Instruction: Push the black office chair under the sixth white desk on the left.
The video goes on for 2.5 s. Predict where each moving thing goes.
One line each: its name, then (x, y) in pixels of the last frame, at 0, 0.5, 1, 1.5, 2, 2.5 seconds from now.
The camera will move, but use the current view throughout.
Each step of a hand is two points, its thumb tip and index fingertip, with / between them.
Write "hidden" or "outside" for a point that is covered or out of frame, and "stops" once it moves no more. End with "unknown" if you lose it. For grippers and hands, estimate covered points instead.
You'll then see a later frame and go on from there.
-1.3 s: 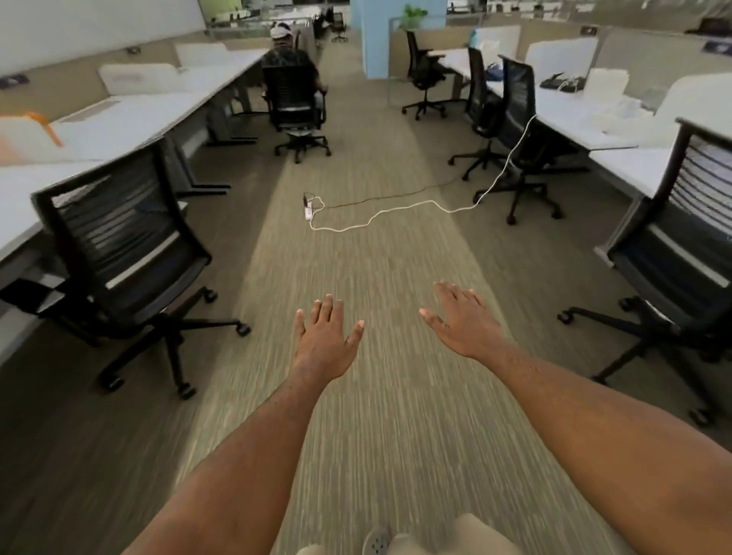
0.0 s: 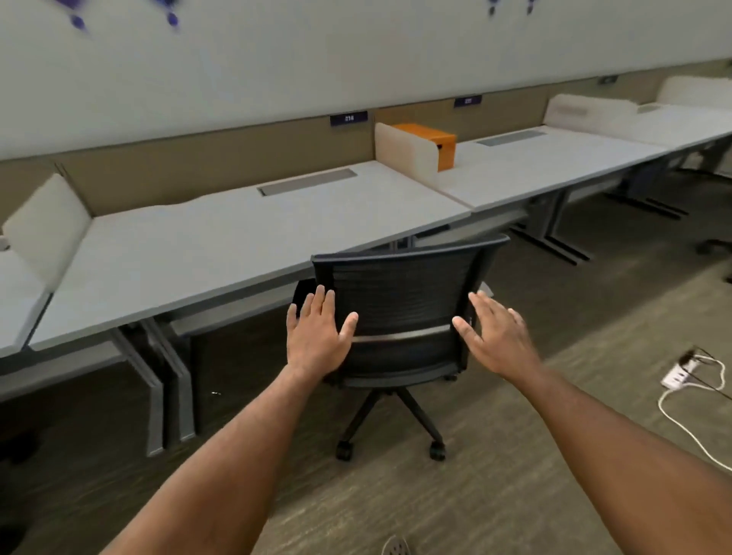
black mesh office chair: (398, 334) (396, 340) (394, 350) (378, 371) (352, 359) (317, 335)
left hand: (352, 310)/(327, 287) (359, 243)/(337, 271) (361, 263)/(336, 300) (321, 291)/(319, 323) (261, 274)/(266, 301) (227, 248)/(215, 247)
right hand: (457, 315)/(472, 291) (455, 232)/(463, 245) (448, 244)/(459, 255) (440, 248)/(444, 261) (410, 229)/(415, 244) (366, 218)/(377, 237)

